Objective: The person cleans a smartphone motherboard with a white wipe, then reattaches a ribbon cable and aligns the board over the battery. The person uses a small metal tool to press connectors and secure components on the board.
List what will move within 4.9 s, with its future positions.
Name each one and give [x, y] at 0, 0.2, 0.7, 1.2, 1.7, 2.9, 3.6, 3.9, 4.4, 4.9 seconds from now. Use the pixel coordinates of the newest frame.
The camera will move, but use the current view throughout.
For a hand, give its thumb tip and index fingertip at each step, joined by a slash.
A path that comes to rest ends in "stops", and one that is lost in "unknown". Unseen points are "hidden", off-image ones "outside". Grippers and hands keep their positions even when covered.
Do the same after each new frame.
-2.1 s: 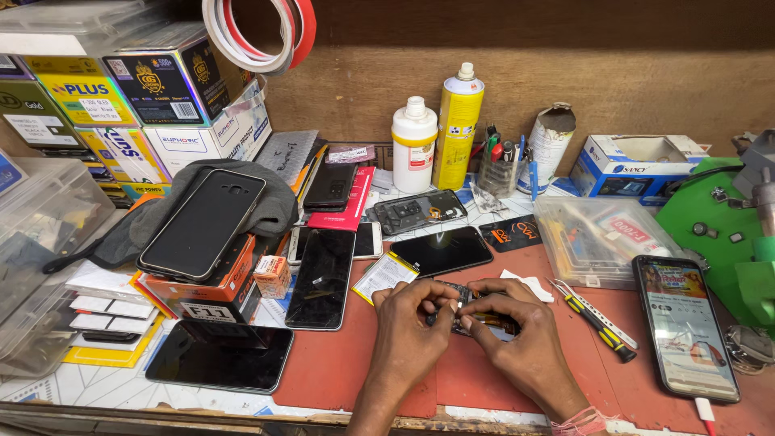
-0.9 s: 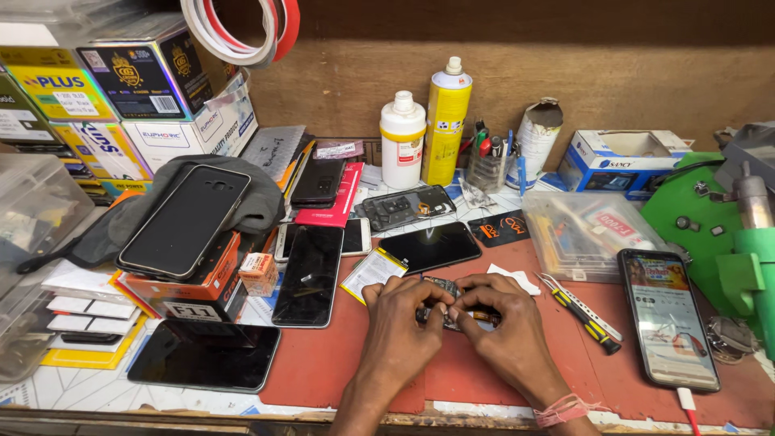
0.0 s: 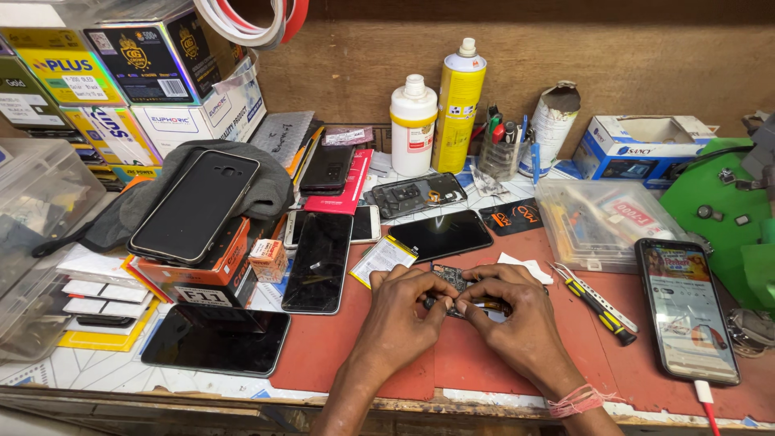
white wipe: [527, 268] [527, 268] [527, 268] [527, 268] [527, 268] [527, 268] [527, 268] [515, 272] [500, 258] [465, 292]
left hand: [449, 306]/[452, 301] [452, 310]/[450, 303] [442, 307]/[444, 296] [441, 310]/[449, 300] [443, 310]/[446, 302] [409, 280]/[429, 272] [412, 307]/[410, 299] [415, 312]/[412, 308] [432, 273]/[425, 266] [451, 285]/[454, 276]
right hand: [462, 309]/[463, 299] [462, 310]/[463, 299] [467, 312]/[460, 300] [463, 318]/[462, 309] [457, 328]/[450, 302] [468, 320]/[464, 272] [526, 280]/[526, 247] [515, 282]/[530, 269] [506, 267]/[514, 262] [462, 304]/[461, 281]

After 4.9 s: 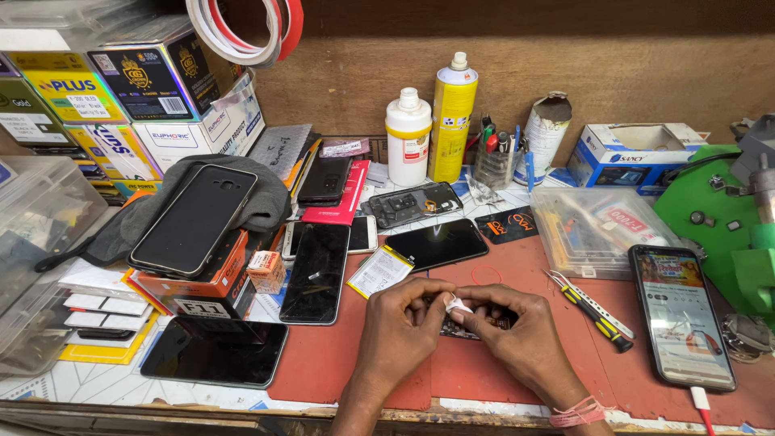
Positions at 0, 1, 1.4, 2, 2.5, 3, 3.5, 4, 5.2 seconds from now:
white wipe: [458, 305] [471, 295] [466, 305] [458, 329] [464, 335] [464, 331] [457, 327] [463, 329] [466, 325]
left hand: [446, 297]/[449, 289] [435, 283]/[443, 279] [445, 291]/[449, 286] [450, 307]/[451, 289] [453, 312]/[454, 283] [451, 309]/[445, 274] [448, 304]/[442, 273] [448, 309]/[449, 276] [451, 311]/[447, 275]
right hand: [457, 316]/[457, 294] [486, 289]/[476, 293] [471, 304]/[469, 295] [462, 315]/[459, 302] [466, 316]/[460, 306] [468, 315]/[462, 304] [465, 314]/[460, 300] [466, 313]/[462, 302] [470, 308]/[461, 300]

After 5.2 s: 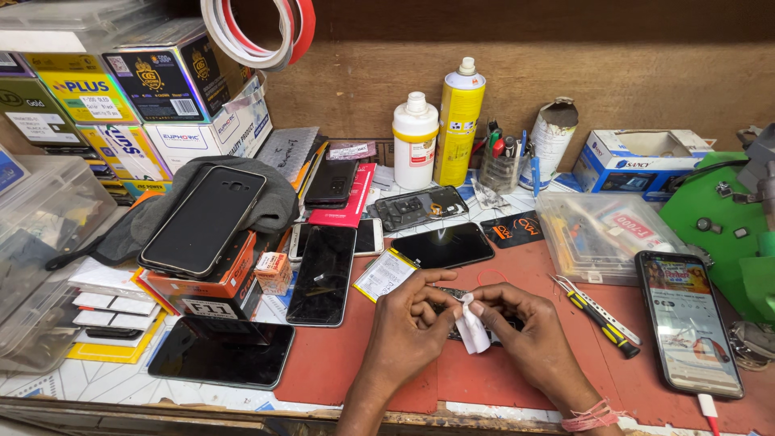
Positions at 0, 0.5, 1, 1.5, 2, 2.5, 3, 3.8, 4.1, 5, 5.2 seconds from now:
white wipe: [472, 326] [473, 325] [525, 289] [526, 279] stops
left hand: [457, 312]/[453, 276] [452, 308]/[448, 273] [441, 294]/[451, 280] [443, 299]/[447, 286] [444, 306]/[445, 287] [427, 321]/[438, 315] [432, 323]/[435, 312] [426, 325]/[436, 319] [438, 330]/[436, 319] stops
right hand: [476, 309]/[467, 301] [478, 309]/[470, 300] [538, 280]/[540, 269] [468, 312]/[466, 288] [461, 316]/[464, 301] [466, 315]/[471, 295] stops

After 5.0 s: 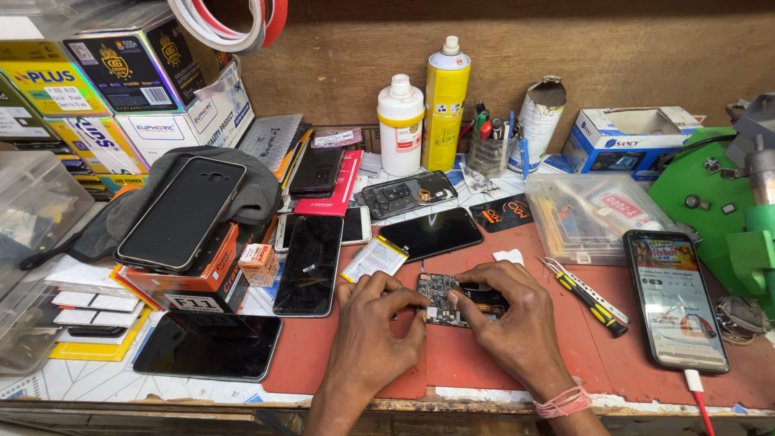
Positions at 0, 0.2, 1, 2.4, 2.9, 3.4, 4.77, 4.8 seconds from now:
left hand: [423, 320]/[424, 308] [422, 321]/[423, 309] [423, 324]/[424, 305] [421, 321]/[421, 309] [422, 320]/[421, 309] [420, 319]/[420, 308] [423, 335]/[416, 299] [421, 336]/[416, 297]
right hand: [455, 297]/[462, 280] [455, 297]/[462, 281] [443, 324]/[439, 304] stops

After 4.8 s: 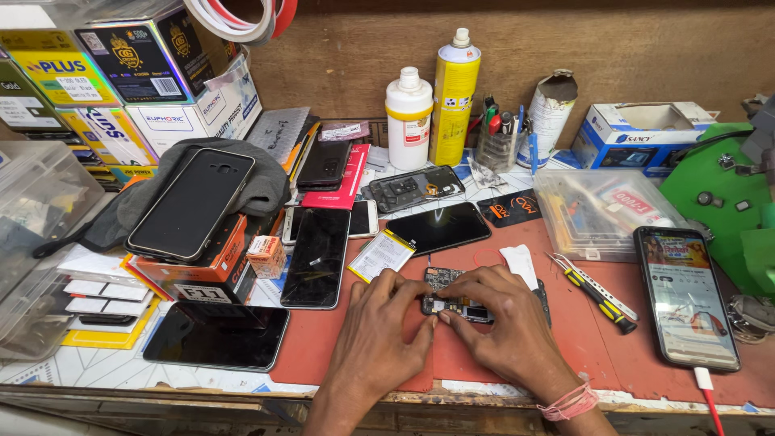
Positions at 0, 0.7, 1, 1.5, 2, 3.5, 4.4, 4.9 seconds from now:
white wipe: [521, 263] [521, 263] [521, 266] [510, 265] [475, 278] [471, 292] stops
tiny phone camera module: [429, 305] [398, 305] [402, 309] [417, 292] hidden hidden hidden hidden
left hand: [428, 327]/[423, 288] [402, 315]/[406, 290] [409, 316]/[411, 292] [422, 292]/[421, 276] [447, 276]/[434, 259] [461, 286]/[460, 288] stops
right hand: [445, 318]/[444, 294] [451, 310]/[445, 291] [512, 276]/[521, 260] [507, 265]/[509, 259] [480, 274]/[472, 259] [482, 296]/[473, 278] [477, 287]/[469, 276] [475, 289]/[468, 274]

